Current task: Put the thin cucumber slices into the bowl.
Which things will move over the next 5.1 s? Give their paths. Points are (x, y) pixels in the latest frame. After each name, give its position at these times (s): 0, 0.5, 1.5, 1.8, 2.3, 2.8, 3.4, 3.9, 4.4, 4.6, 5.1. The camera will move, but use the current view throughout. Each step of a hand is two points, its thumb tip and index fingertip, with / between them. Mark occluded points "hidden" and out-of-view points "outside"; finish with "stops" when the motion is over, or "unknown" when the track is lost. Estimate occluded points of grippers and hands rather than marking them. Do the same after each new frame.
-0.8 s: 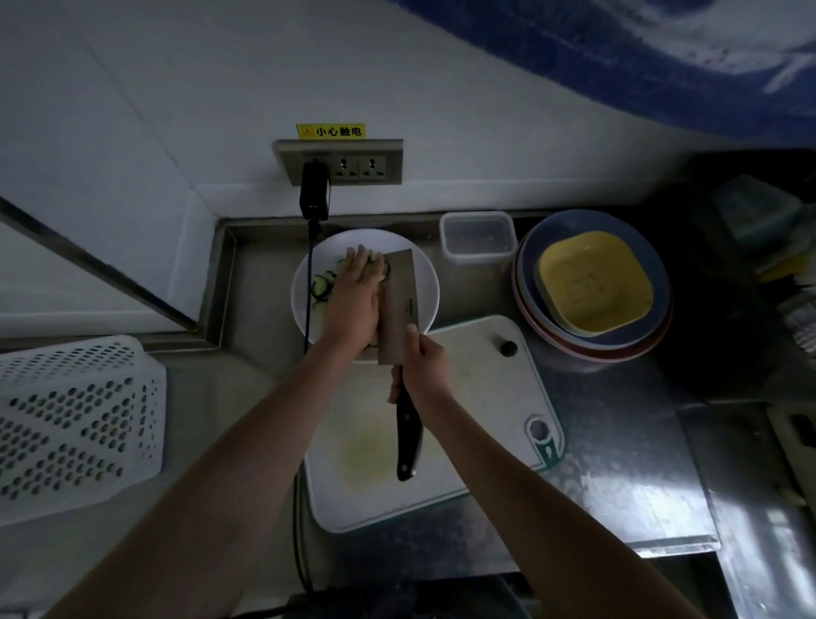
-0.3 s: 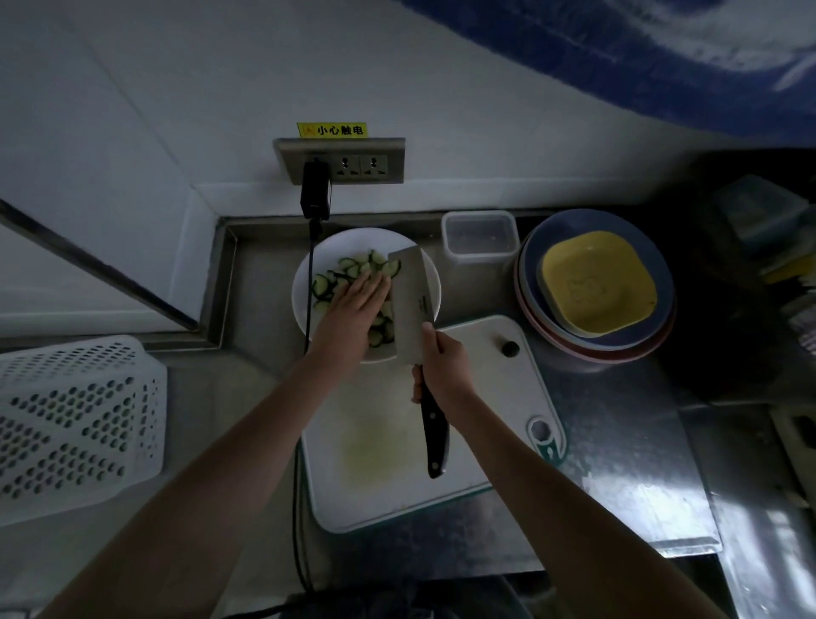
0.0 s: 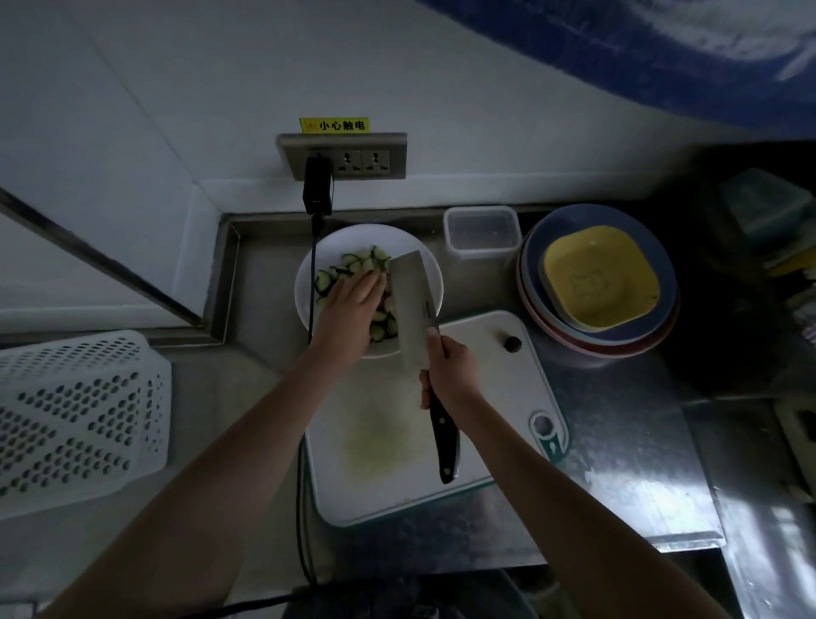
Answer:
cleaver with black handle: (423, 354) (480, 370) (513, 401) (507, 414) (629, 433) (572, 461) (546, 490) (726, 451) (675, 494) (690, 526) (750, 595)
white cutting board with green rim: (433, 419) (433, 419) (432, 419) (436, 423) (461, 468) (463, 469) (544, 463) (550, 461) (551, 458) (550, 458) (545, 456)
dark cucumber end piece: (513, 343) (513, 343) (513, 343) (513, 343) (513, 343) (513, 343) (513, 343) (513, 343) (616, 486) (626, 523) (641, 609)
left hand: (358, 318)/(381, 275) (377, 341)/(335, 293) (369, 372)/(290, 353) (373, 379)/(293, 356) (413, 459)/(348, 379) (404, 555)/(369, 425) (491, 537)/(451, 418) (494, 533)/(460, 416) stops
right hand: (431, 327)/(418, 359) (487, 350)/(474, 380) (525, 405)/(518, 428) (519, 426)/(518, 434) (639, 453)/(634, 461) (585, 477)/(587, 469) (553, 493)/(549, 512) (732, 460)/(730, 464) (730, 527)/(700, 498) (762, 570)/(722, 532) (793, 581)/(770, 576)

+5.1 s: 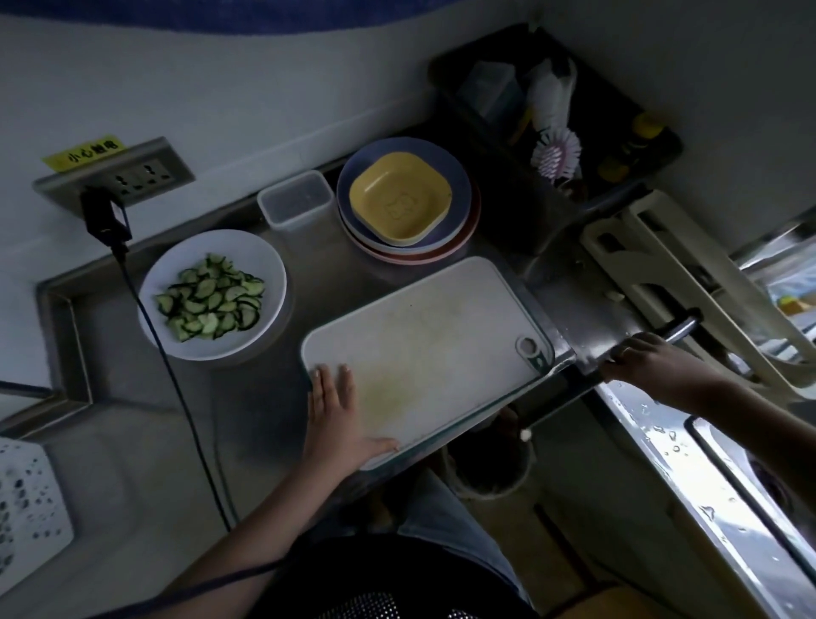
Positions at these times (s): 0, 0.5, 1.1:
cleaver with black handle: (592, 383) (508, 333) (458, 335)
left hand: (402, 437)/(338, 361) (400, 436)/(337, 360) (350, 415)/(334, 379)
right hand: (608, 356)/(601, 362) (539, 350)/(529, 343) (493, 349)/(461, 317)

